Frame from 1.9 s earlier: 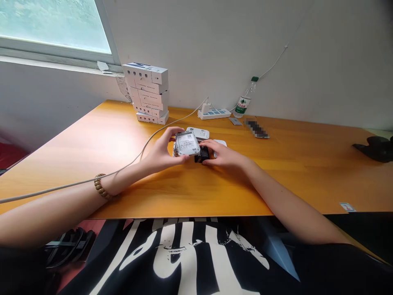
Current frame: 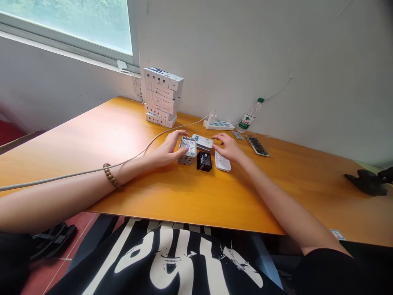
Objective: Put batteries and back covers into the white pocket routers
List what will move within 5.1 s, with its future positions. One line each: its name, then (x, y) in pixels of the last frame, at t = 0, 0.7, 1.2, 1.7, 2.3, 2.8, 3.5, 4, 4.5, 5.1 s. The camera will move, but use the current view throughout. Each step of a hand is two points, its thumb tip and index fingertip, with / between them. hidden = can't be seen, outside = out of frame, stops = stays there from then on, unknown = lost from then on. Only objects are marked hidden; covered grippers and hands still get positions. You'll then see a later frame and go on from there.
white pocket router: (203, 141) (207, 140) (197, 162) (198, 167) (195, 165) (200, 192) stops
white back cover: hidden hidden hidden (216, 168) (217, 168) (230, 157) (226, 158) stops
left hand: (187, 149)/(188, 135) (198, 170)/(198, 142) (201, 182)/(200, 153) (201, 189)/(203, 161) (199, 189)/(198, 155) (198, 217)/(207, 183) (191, 219)/(208, 188) (189, 216)/(209, 185) (189, 215)/(209, 187) (191, 218)/(208, 186)
right hand: (213, 145)/(209, 139) (207, 142)/(208, 151) (201, 171)/(197, 154) (201, 187)/(197, 144) (204, 174)/(194, 156) (225, 151)/(225, 144) (225, 149)/(222, 149) (220, 158)/(220, 149) (218, 168)/(217, 147) (219, 171)/(216, 148)

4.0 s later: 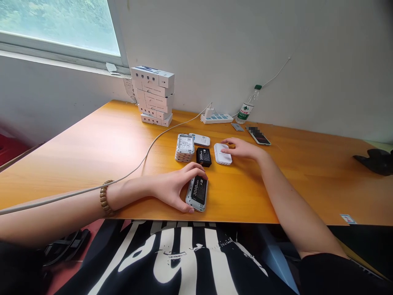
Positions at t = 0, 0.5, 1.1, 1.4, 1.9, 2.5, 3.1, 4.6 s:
black battery: (199, 189) (199, 189) (198, 189) (199, 189) (200, 186) (203, 189) (215, 172) (205, 154)
left hand: (191, 214)/(209, 181) (191, 212)/(209, 182) (193, 215)/(208, 182) (194, 217)/(207, 179) (195, 216)/(207, 165) (196, 218)/(210, 162) (195, 217)/(207, 160) (195, 213)/(211, 174)
right hand: (220, 151)/(219, 143) (219, 162)/(216, 142) (219, 166)/(215, 142) (217, 163)/(213, 139) (203, 181)/(201, 179) (195, 184)/(203, 178) (211, 167)/(210, 168) (205, 166)/(200, 146)

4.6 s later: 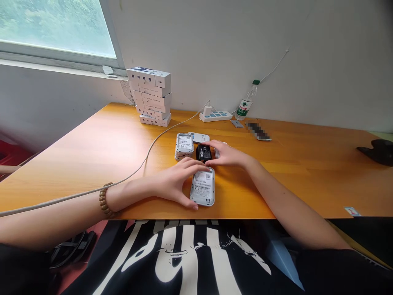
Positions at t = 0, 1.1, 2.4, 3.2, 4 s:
white pocket router: (203, 187) (184, 140) stops
white pocket router: (200, 138) (200, 138) (205, 130) (192, 169) (194, 173)
left hand: (197, 211)/(211, 172) (185, 150)/(185, 131) (187, 149)/(187, 134) (206, 199)/(204, 155) (205, 201)/(200, 158)
right hand: (205, 164)/(200, 144) (204, 164)/(198, 144) (208, 137)/(206, 130) (200, 185)/(206, 182) (202, 193)/(197, 158)

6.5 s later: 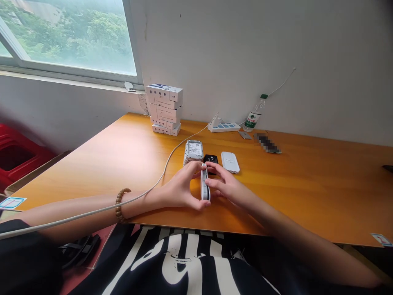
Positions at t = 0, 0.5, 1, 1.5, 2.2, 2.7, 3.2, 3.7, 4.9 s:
white pocket router: (204, 184) (204, 185) (205, 190) (204, 187) (208, 200) stops
black battery: hidden hidden hidden (206, 185) (209, 198) stops
white back cover: (208, 184) (209, 185) (210, 190) (228, 163) (231, 159) stops
left hand: (209, 205)/(207, 172) (206, 211)/(207, 178) (204, 217)/(205, 183) (208, 214)/(211, 168) (202, 224)/(211, 194) (202, 224)/(214, 194) stops
right hand: (204, 179)/(201, 163) (205, 185)/(196, 165) (205, 177)/(196, 169) (229, 154)/(225, 148) (233, 151)/(229, 150) (234, 151)/(229, 151) (230, 163)/(227, 151) (233, 173)/(226, 150) (229, 174)/(221, 150)

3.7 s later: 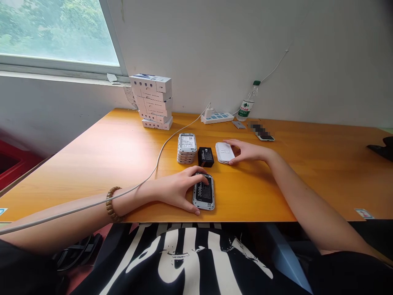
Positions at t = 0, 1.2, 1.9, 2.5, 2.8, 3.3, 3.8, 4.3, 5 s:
black battery: (205, 190) (205, 190) (205, 190) (205, 189) (204, 188) (204, 188) (206, 190) (207, 188) (212, 184)
left hand: (200, 218)/(210, 187) (199, 217)/(209, 187) (199, 217)/(210, 187) (201, 218)/(211, 183) (201, 218)/(212, 174) (200, 219)/(209, 166) (206, 222)/(211, 163) (206, 222)/(212, 161) (205, 216)/(210, 165)
right hand: (228, 163)/(221, 141) (224, 165)/(216, 142) (224, 164)/(216, 141) (224, 166)/(218, 140) (220, 149)/(220, 149) (205, 176)/(203, 178) (206, 177)/(208, 180) (203, 170)/(206, 175) (211, 176)/(218, 174)

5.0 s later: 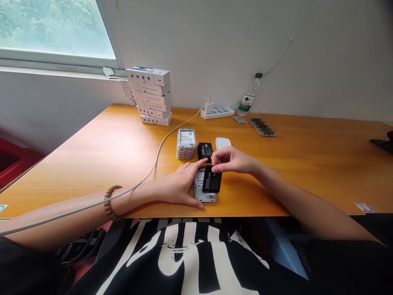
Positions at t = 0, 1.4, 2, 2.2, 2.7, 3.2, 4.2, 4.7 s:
white pocket router: (205, 186) (205, 186) (204, 181) (193, 149) (182, 133) (187, 136) stops
black battery: (212, 179) (206, 149) (206, 148) (209, 148) (206, 148) stops
left hand: (205, 211)/(210, 160) (204, 211)/(213, 171) (200, 202)/(213, 162) (193, 170)/(191, 134) (184, 142)/(178, 124) (188, 148)/(185, 127) stops
right hand: (211, 172)/(218, 170) (208, 159)/(203, 141) (206, 160)/(201, 139) (205, 160)/(201, 140) (203, 160)/(200, 140) (204, 160)/(199, 141) (208, 159)/(204, 138) (207, 160)/(204, 139)

